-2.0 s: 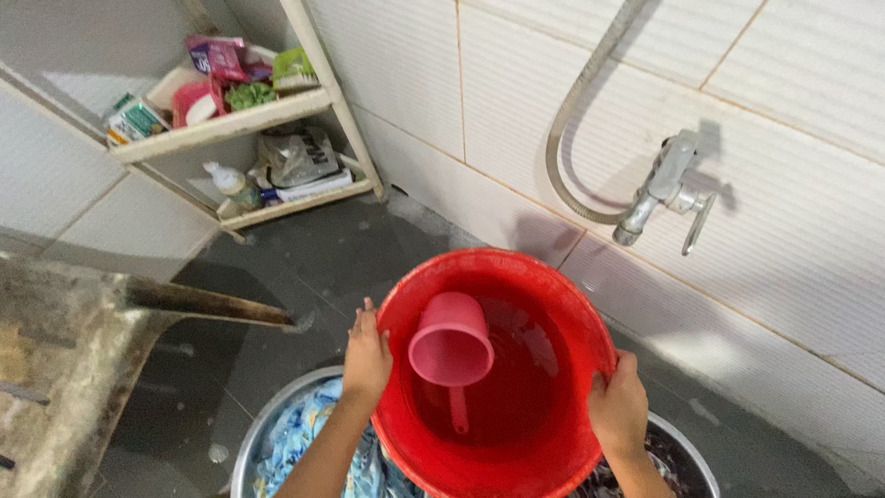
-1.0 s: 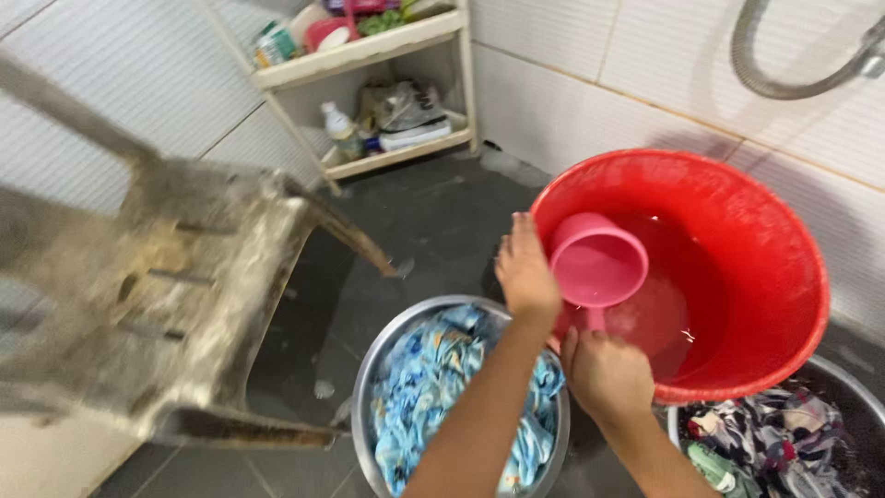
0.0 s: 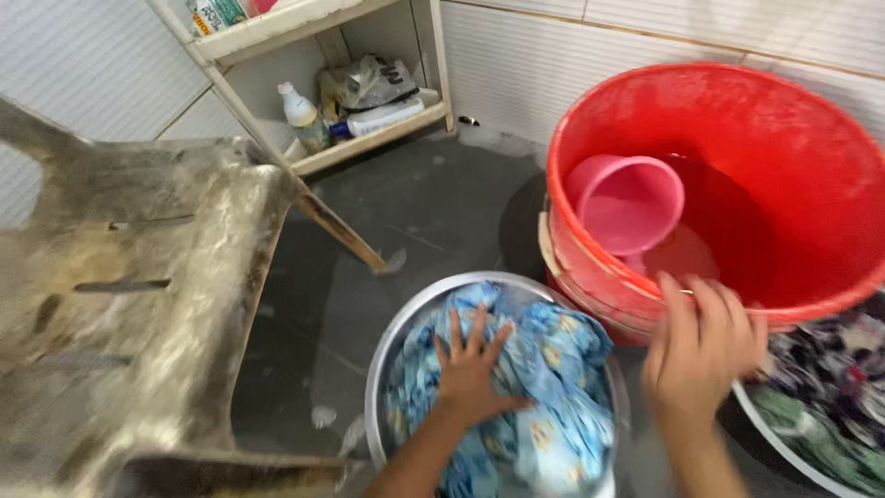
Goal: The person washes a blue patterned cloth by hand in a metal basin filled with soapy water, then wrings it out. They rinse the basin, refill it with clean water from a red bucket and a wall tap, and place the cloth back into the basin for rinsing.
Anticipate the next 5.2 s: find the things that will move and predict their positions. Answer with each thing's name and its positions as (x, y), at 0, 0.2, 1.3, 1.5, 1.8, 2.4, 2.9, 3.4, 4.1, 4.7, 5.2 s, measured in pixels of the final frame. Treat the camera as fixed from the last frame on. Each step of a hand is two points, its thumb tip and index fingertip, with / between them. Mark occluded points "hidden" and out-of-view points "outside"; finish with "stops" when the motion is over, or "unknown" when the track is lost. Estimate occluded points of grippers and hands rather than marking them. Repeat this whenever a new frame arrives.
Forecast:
blue patterned cloth: (505, 394) (496, 394) (536, 335) (569, 266) (531, 347) (509, 392) (515, 400) (524, 373) hidden hidden hidden
left hand: (526, 417)/(501, 329) (515, 391)/(513, 321) (496, 377)/(454, 291) (510, 348)/(497, 296) (462, 327)/(465, 302) (504, 388)/(497, 317) (502, 370)/(499, 342) (501, 276)/(516, 248) unknown
right hand: (647, 315)/(657, 301) (506, 389)/(524, 336) (544, 298)/(568, 259) (637, 180)/(655, 144) (574, 301)/(592, 257) (494, 383)/(515, 322) (534, 389)/(547, 372) (525, 296)/(550, 267) unknown

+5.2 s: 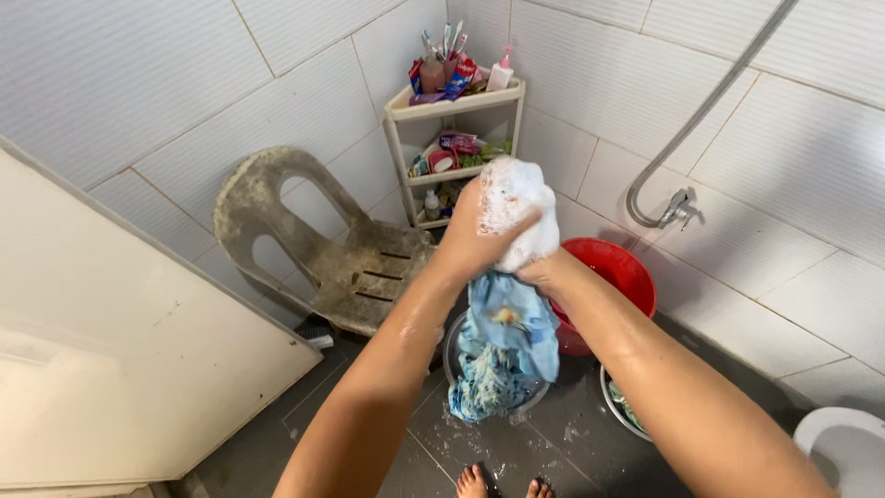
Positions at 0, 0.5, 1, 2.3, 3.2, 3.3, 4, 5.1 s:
blue patterned cloth: (509, 297) (515, 260) (538, 249) (506, 290) (476, 277) (467, 269) (453, 269) (411, 242)
left hand: (537, 213)/(529, 183) (544, 267)/(528, 188) (585, 219)/(576, 207) (509, 237)/(517, 234) (530, 281)/(526, 245) (511, 231)/(507, 204) (488, 258)/(479, 223) (363, 262)/(386, 248)
right hand: (479, 249)/(474, 220) (485, 205)/(506, 159) (534, 223)/(557, 170) (499, 252)/(489, 219) (449, 226)/(433, 198) (448, 228)/(457, 176) (450, 211)/(443, 165) (418, 170)/(411, 152)

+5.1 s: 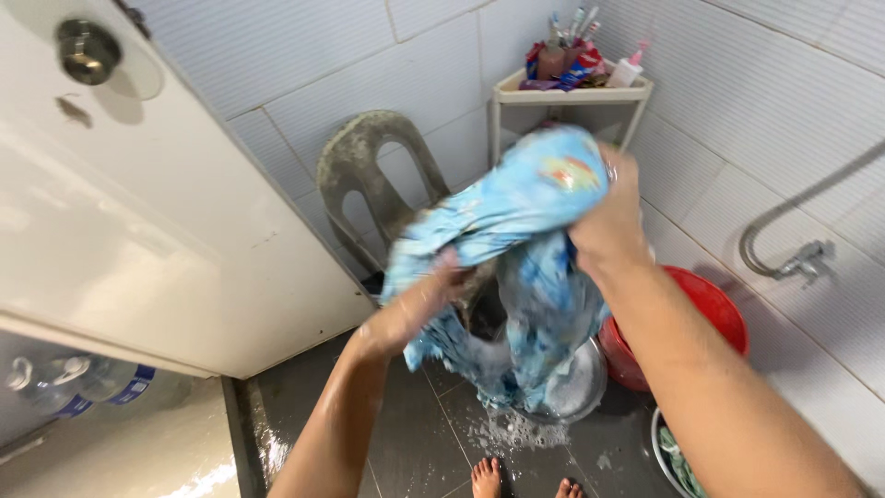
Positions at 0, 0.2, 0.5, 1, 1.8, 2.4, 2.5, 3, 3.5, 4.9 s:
blue patterned cloth: (512, 249) (464, 227) (367, 239) (365, 301) (415, 309) (398, 297) (394, 294) (389, 250) (341, 249) (287, 293)
left hand: (459, 257)/(480, 246) (434, 290)/(394, 234) (394, 255)/(365, 182) (398, 274)/(364, 237) (438, 259)/(431, 224) (397, 222)/(385, 208) (392, 213)/(381, 201) (305, 244)/(344, 215) (369, 224)/(379, 205) (296, 233)/(297, 229)
right hand: (541, 177)/(539, 157) (454, 103)/(456, 86) (317, 119)/(327, 76) (369, 306)/(383, 192) (397, 258)/(386, 264) (376, 280)/(368, 259) (362, 273)/(361, 248) (349, 275)/(354, 244) (350, 303)/(347, 215) (333, 311)/(333, 272)

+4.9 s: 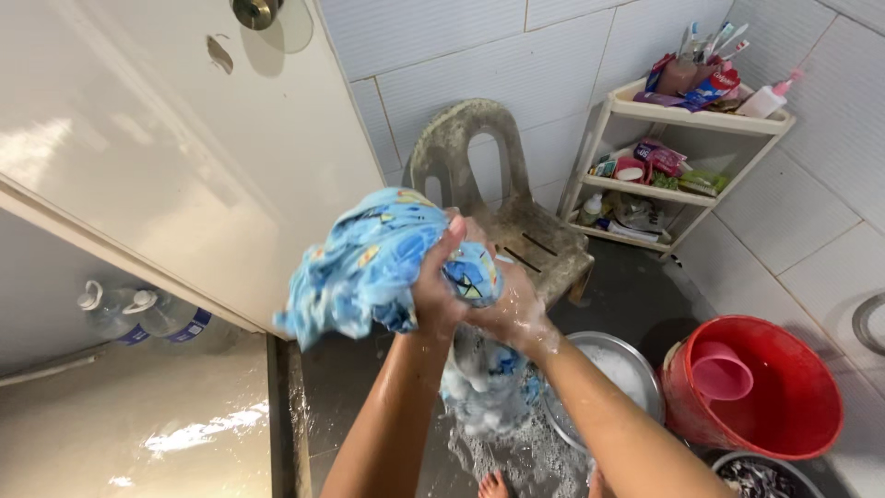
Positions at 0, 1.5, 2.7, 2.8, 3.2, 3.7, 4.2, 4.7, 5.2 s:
blue patterned cloth: (422, 284) (458, 281) (490, 359) (475, 351) (400, 325) (359, 321) (318, 287) (379, 310) (462, 308)
left hand: (453, 224)/(453, 220) (433, 339)/(425, 329) (460, 347)/(459, 299) (444, 353)/(449, 308) (349, 390)/(332, 304) (223, 359)/(189, 278) (147, 344)/(74, 241) (308, 257)/(235, 202) (518, 295)/(525, 226)
right hand: (457, 310)/(462, 268) (450, 234)/(448, 218) (499, 303)/(506, 282) (514, 303)/(516, 281) (520, 297)/(524, 271) (546, 298)/(557, 277) (548, 279)/(548, 278) (492, 327)/(499, 275) (459, 311)/(460, 246)

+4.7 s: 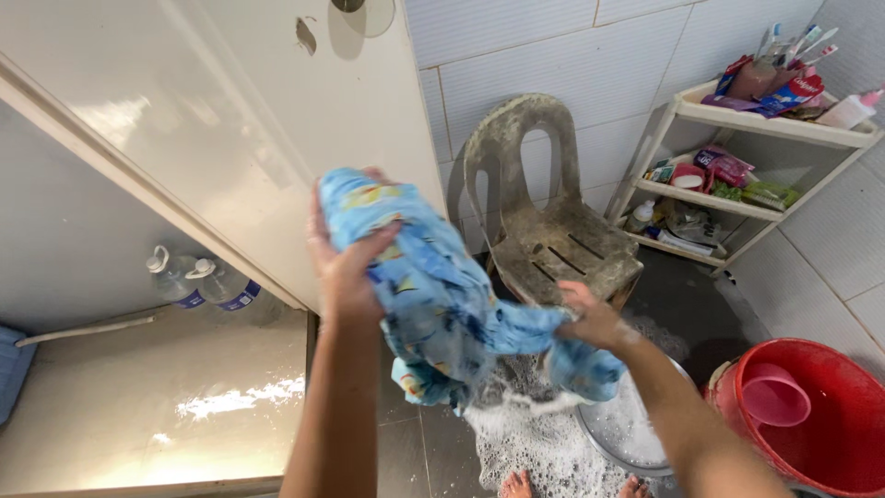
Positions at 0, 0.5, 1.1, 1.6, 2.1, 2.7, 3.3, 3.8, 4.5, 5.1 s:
blue patterned cloth: (442, 297) (541, 301) (584, 292) (600, 267) (567, 234) (566, 186) (480, 195) (506, 170) (484, 224) (498, 235)
left hand: (394, 234)/(329, 177) (615, 288)/(624, 220) (633, 230)/(602, 214) (626, 273)/(580, 192) (628, 226)/(597, 184) (564, 268)/(572, 245) (517, 237)/(524, 219) (513, 270)/(528, 208) (537, 229)/(535, 214) (529, 286)/(545, 256)
right hand: (547, 329)/(557, 278) (532, 304)/(534, 240) (537, 269)/(546, 237) (580, 235)/(573, 186) (566, 294)/(572, 199) (538, 196)/(591, 158) (496, 279)/(526, 220) (490, 235)/(525, 168) (508, 254)/(528, 236) (512, 261)/(551, 203)

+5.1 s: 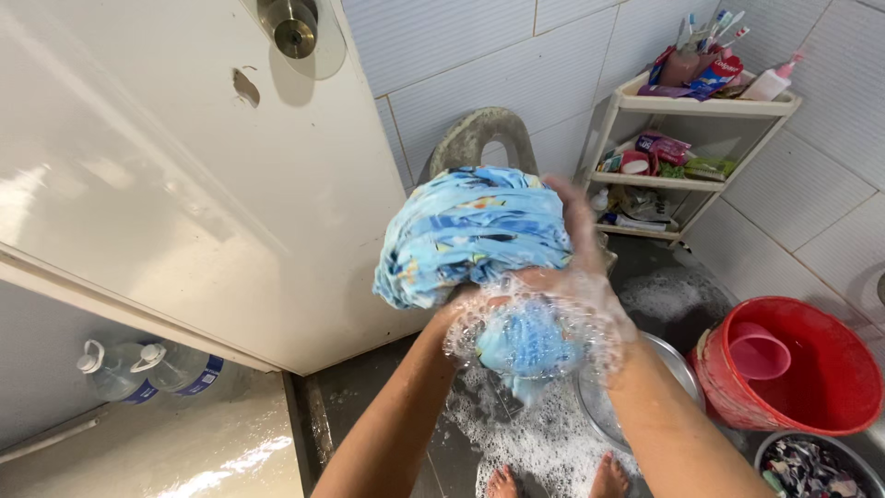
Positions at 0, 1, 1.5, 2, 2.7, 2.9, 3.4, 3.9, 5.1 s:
blue patterned cloth: (491, 263) (469, 251) (456, 235) (448, 224) (550, 286) (578, 279) (722, 398) outside outside
left hand: (536, 312)/(538, 273) (537, 300)/(534, 246) (539, 271)/(528, 224) (529, 230)/(518, 203) (645, 322)/(632, 308) (640, 323)/(612, 311) (719, 306)/(703, 318) (838, 350)/(824, 358) (634, 380)/(627, 371)
right hand: (513, 289)/(537, 220) (523, 305)/(490, 276) (539, 321)/(526, 306) (605, 355)/(579, 350) (669, 343)/(665, 281) (646, 324)/(674, 264) (833, 416)/(857, 383) outside (645, 446)/(660, 449)

